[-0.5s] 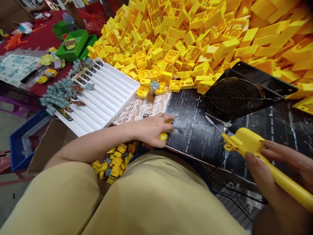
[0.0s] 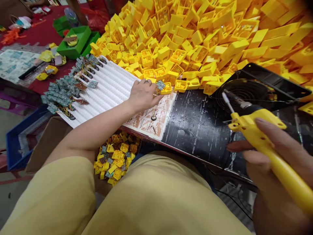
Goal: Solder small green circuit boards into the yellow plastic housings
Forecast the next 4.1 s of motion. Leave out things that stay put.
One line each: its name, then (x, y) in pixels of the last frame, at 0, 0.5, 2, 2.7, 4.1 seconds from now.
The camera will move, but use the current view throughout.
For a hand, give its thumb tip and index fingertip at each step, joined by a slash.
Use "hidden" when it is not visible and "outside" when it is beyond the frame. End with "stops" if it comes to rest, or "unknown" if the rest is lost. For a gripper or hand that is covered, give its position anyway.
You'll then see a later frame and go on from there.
yellow soldering gun: hidden (237, 113) (230, 120) (203, 117) hidden
yellow plastic housing: (166, 88) (174, 95) (188, 124) (176, 125) (187, 130)
small green circuit board: (160, 86) hidden (183, 122) (166, 125) hidden
yellow plastic housing: hidden hidden (205, 122) (215, 123) hidden
left hand: (162, 95)/(154, 88) (168, 100)/(168, 100) (198, 117)/(192, 121) (179, 122)/(176, 121) (180, 125)/(181, 127)

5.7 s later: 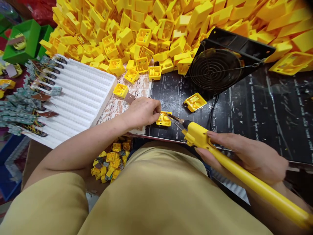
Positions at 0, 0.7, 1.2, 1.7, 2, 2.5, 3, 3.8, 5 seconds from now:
yellow soldering gun: (203, 138) (204, 135) (209, 133) (216, 119) (193, 107) (195, 109) (140, 96) (153, 83) (181, 124)
yellow plastic housing: (164, 119) (164, 119) (164, 118) (164, 120) (164, 120) (178, 123) (173, 122) (167, 121) (167, 121)
small green circuit board: hidden hidden hidden (146, 119) (146, 119) (159, 118) (155, 134) stops
yellow plastic housing: (121, 91) (121, 91) (121, 91) (125, 90) (124, 92) (130, 112) (138, 115) (150, 106) (151, 112)
left hand: (155, 113)/(156, 114) (154, 114)/(156, 116) (154, 114)/(156, 116) (129, 93)/(134, 92) (121, 100)/(132, 95) (132, 102)/(133, 105) (128, 115)/(131, 114) (138, 108)/(140, 109) (144, 108)/(146, 108)
right hand: (196, 147)/(200, 134) (199, 144)/(201, 145) (208, 143)/(206, 125) (198, 136)/(197, 119) (177, 123)/(173, 116) (177, 133)/(181, 119) (138, 124)/(133, 109) (149, 114)/(146, 99) (178, 130)/(183, 123)

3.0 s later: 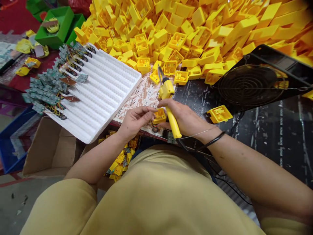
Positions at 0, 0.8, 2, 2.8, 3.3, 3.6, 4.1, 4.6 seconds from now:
yellow soldering gun: (168, 97) (184, 87) (213, 133) (207, 128) (231, 123) (244, 120) (264, 115) (226, 104)
yellow plastic housing: (195, 129) (187, 127) (187, 127) (187, 127) (187, 127) (187, 127) (191, 129) hidden
yellow plastic housing: (159, 116) (171, 108) (170, 114) (171, 115) (171, 116) (171, 115) (189, 122) hidden
left hand: (156, 113)/(155, 113) (160, 109)/(162, 109) (166, 109)/(166, 110) (169, 110)/(168, 110) (168, 110)/(167, 110) (167, 121)/(174, 103) (186, 133)/(198, 123) (167, 107)/(172, 95)
right hand: (158, 124)/(158, 109) (171, 116)/(171, 101) (206, 139)/(217, 133) (205, 140)/(216, 138) unknown

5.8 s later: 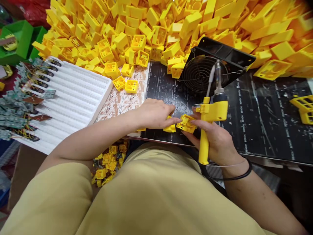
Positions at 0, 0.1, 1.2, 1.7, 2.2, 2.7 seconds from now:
yellow soldering gun: (210, 115) (211, 114) (172, 109) (169, 103) (179, 85) (147, 67)
yellow plastic housing: (187, 123) (188, 124) (163, 129) (163, 127) stops
yellow plastic housing: (170, 127) (171, 126) hidden (163, 113) stops
yellow plastic housing: (141, 129) (141, 129) (138, 126) (150, 124) stops
yellow plastic housing: (131, 86) (131, 86) (131, 86) (131, 86) (146, 94) (143, 89)
yellow plastic housing: (119, 83) (119, 83) (119, 83) (119, 83) (123, 94) (127, 106)
left hand: (179, 119)/(168, 115) (179, 115)/(167, 113) (153, 110)/(147, 103) (153, 138)/(156, 106) (137, 92)/(140, 85) (128, 111)/(130, 97)
right hand: (186, 132)/(188, 121) (186, 132)/(188, 122) (156, 135)/(158, 120) (160, 137)/(159, 116) (163, 115)/(162, 100) (139, 93)/(141, 83)

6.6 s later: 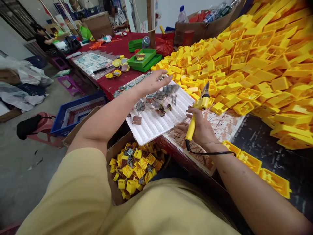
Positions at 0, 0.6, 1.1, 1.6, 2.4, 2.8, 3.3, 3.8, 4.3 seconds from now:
yellow soldering gun: (201, 108) (195, 109) (194, 109) (199, 107) (196, 107) (196, 108) (196, 106) outside outside
bunch of green circuit boards: (164, 98) (169, 104) stops
small green circuit board: hidden hidden hidden hidden hidden hidden (156, 77) (156, 76) (269, 202)
left hand: (166, 78)/(166, 73) (135, 114)/(136, 107) (138, 100)/(134, 100) (136, 120)/(145, 115) (141, 103)/(145, 95) (143, 97)/(143, 88) (154, 90)/(155, 84) (155, 77)/(151, 81) (253, 184)/(255, 189)
right hand: (179, 124)/(185, 112) (178, 123)/(182, 113) (179, 124)/(181, 114) (181, 121)/(184, 111) (182, 121)/(182, 112) (182, 122)/(182, 112) (181, 120)/(182, 112) (260, 131)/(278, 105) (283, 204)/(298, 206)

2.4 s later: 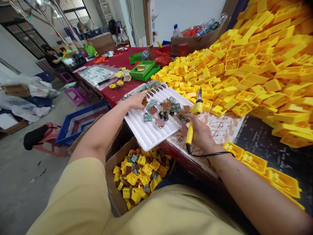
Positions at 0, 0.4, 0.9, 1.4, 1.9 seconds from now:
yellow soldering gun: (196, 110) (195, 111) (196, 110) (303, 110) outside
small green circuit board: hidden hidden (156, 85) (156, 84) (275, 199)
left hand: (143, 109)/(146, 102) (145, 103)/(145, 96) (155, 97)/(155, 91) (156, 85)/(152, 89) (257, 181)/(260, 186)
right hand: (183, 125)/(183, 116) (184, 125)/(183, 116) (183, 123)/(183, 115) (253, 127)/(264, 103) (288, 199)/(305, 201)

